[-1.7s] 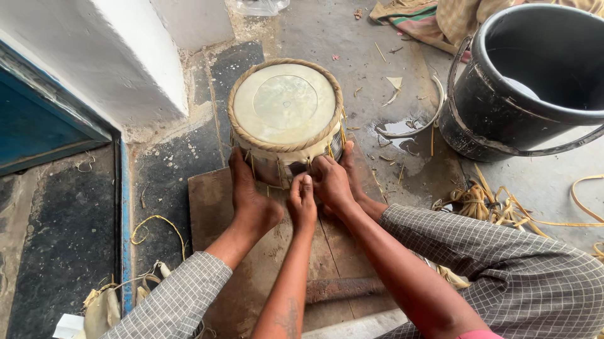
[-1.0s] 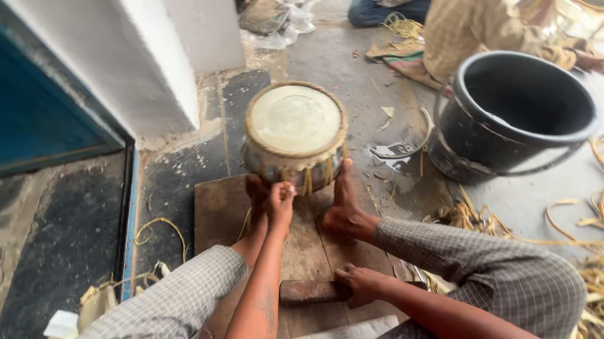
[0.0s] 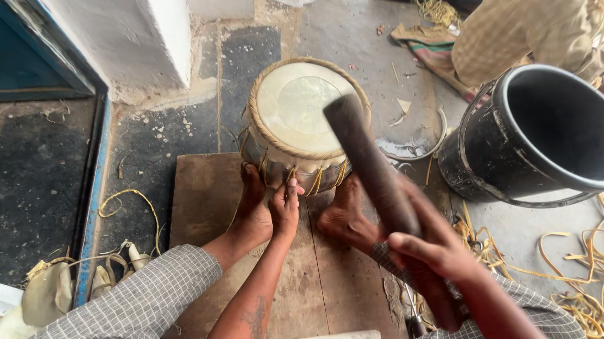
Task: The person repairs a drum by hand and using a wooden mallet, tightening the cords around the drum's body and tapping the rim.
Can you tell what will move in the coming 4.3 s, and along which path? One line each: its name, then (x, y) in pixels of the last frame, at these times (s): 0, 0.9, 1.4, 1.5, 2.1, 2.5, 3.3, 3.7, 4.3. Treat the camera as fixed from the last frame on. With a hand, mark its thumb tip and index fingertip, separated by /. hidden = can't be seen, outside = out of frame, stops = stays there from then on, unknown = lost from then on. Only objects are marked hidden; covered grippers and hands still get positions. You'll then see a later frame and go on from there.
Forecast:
dark wooden mallet stick: (394, 209) (365, 252) (338, 303) stops
yellow lacing cord: (293, 174) (291, 178) (291, 180) (292, 177) (293, 180) (292, 179) (293, 179) (309, 182) (309, 180)
left hand: (294, 181)/(301, 185) (288, 190)/(293, 193) (294, 188)/(294, 193) (293, 188)/(293, 192) (297, 191)/(294, 196) (296, 189)/(294, 193) (296, 191)/(292, 193) (303, 199)/(306, 194) (300, 203)/(301, 191)
right hand: (399, 236)/(394, 183) (365, 276)/(357, 229) (316, 230)/(317, 212) (311, 203)/(316, 186) (308, 183)/(319, 184) (310, 189)/(318, 186) (309, 195)/(310, 196) (309, 209)/(304, 195) (312, 187)/(323, 183)

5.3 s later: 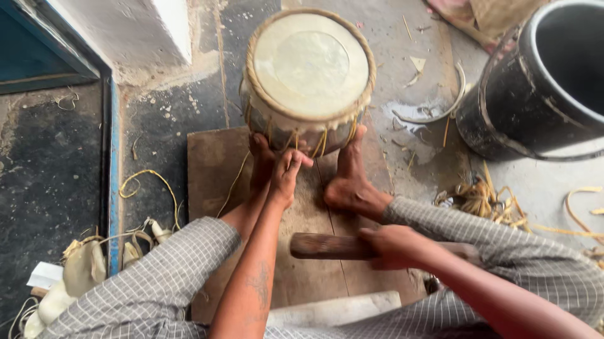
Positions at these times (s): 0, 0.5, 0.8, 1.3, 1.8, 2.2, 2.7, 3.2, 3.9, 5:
dark wooden mallet stick: (379, 249) (484, 59) (324, 159) (339, 154) (348, 261) stops
yellow lacing cord: (294, 142) (292, 143) (291, 145) (288, 148) (290, 146) (290, 142) (293, 143) (294, 146) (294, 148) (309, 150)
left hand: (296, 154)/(301, 165) (295, 146)/(303, 158) (294, 148)/(300, 159) (294, 152)/(298, 168) (292, 156)/(293, 160) (293, 154)/(295, 161) (295, 156)/(295, 162) (298, 158)/(294, 158) (296, 156)/(292, 161) (302, 170)/(303, 163)
right hand: (373, 265)/(362, 234) (448, 148)/(455, 114) (327, 180)/(319, 136) (343, 183)/(339, 132) (343, 243)/(335, 229) (310, 153)/(321, 149) (308, 147)/(321, 146) (318, 154)/(324, 150) (316, 155)/(324, 159) (313, 146)/(321, 143)

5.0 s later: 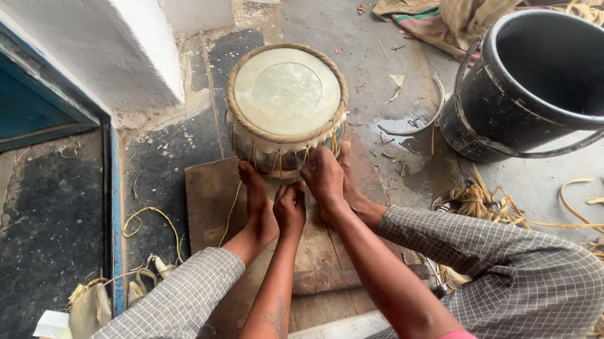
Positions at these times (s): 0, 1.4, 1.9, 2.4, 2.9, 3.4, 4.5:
dark wooden mallet stick: (359, 278) (385, 142) (308, 197) (338, 228) (355, 270) stops
yellow lacing cord: (303, 167) (290, 167) (292, 167) (294, 164) (289, 166) (287, 165) (311, 169)
left hand: (299, 187)/(299, 180) (291, 175)/(300, 197) (293, 176)/(299, 193) (290, 174)/(299, 181) (291, 180)/(293, 185) (292, 179)/(293, 183) (305, 191)/(302, 189)
right hand: (306, 163)/(314, 159) (404, 191)/(402, 122) (330, 218)/(298, 178) (349, 246)/(331, 208) (337, 234)/(329, 221) (310, 163)/(317, 165) (324, 167)/(329, 157)

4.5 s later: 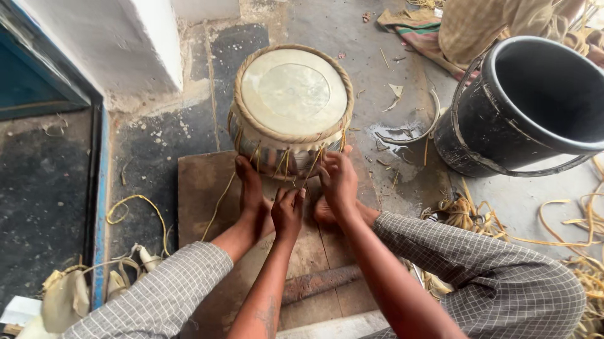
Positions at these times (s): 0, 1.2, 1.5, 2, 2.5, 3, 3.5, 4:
dark wooden mallet stick: (347, 275) (384, 263) (392, 184) (376, 130) (376, 108) (314, 127) (352, 261) (341, 267)
yellow lacing cord: (310, 169) (290, 163) (293, 165) (296, 164) (296, 166) (296, 164) (289, 164) (292, 165)
left hand: (302, 191)/(299, 189) (291, 170)/(301, 186) (292, 174)/(301, 197) (296, 173)/(300, 200) (297, 176)/(299, 204) (298, 173)/(301, 199) (287, 178)/(292, 181) (294, 178)/(295, 183)
right hand: (323, 169)/(329, 160) (403, 287)/(390, 259) (395, 208)/(392, 173) (374, 165)/(367, 130) (352, 164)/(337, 142) (326, 168)/(323, 122) (366, 280)/(350, 252) (319, 172)/(325, 154)

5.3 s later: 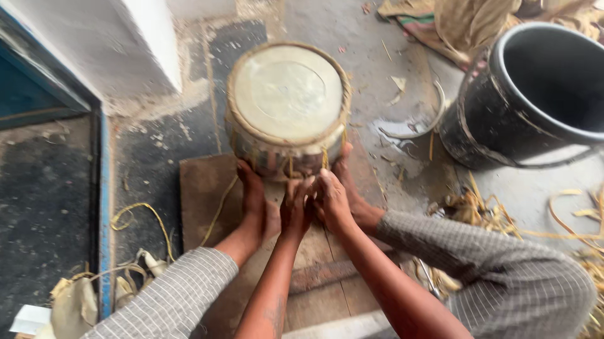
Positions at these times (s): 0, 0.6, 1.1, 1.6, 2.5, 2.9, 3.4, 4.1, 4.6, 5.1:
round drum with pale skin head: (288, 109) (297, 113) (297, 108) (295, 107) (301, 115) (304, 111) (298, 112) (297, 112) stops
dark wooden mallet stick: (347, 269) (347, 269) (347, 269) (350, 272) (344, 167) (367, 267) (356, 274) stops
yellow lacing cord: (291, 169) (311, 172) (313, 157) (308, 157) (300, 173) (300, 169) (299, 171) (297, 170) (330, 165) (317, 164)
left hand: (309, 195)/(308, 184) (308, 193)/(306, 192) (305, 188)/(302, 184) (303, 167)/(307, 189) (309, 183)/(310, 197) (297, 185)/(306, 193) (303, 186)/(304, 192) (302, 183)/(301, 187) (311, 189)/(309, 185) (313, 195)/(310, 193)
right hand: (323, 176)/(320, 184) (323, 181)/(326, 178) (317, 172)/(323, 168) (356, 279)/(341, 258) (348, 196)/(343, 156) (370, 285)/(354, 252) (332, 191)/(338, 170) (331, 170)/(336, 169) (333, 174)/(329, 186) (326, 163)/(330, 155)

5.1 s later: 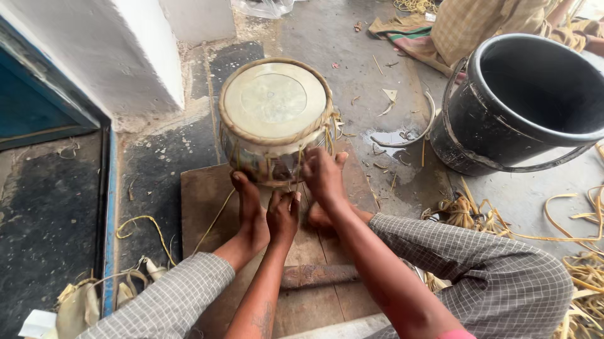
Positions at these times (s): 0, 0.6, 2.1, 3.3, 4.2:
dark wooden mallet stick: (345, 274) (338, 271) (332, 140) (327, 192) (337, 272)
yellow lacing cord: (299, 165) (287, 160) (284, 173) (277, 183) (273, 169)
left hand: (297, 194)/(294, 193) (286, 173)/(294, 179) (286, 181)/(289, 200) (282, 181)/(291, 195) (278, 181)/(279, 186)
right hand: (307, 163)/(311, 155) (342, 267)/(329, 246) (358, 171)/(345, 154) (336, 219)/(332, 173) (303, 173)/(309, 173)

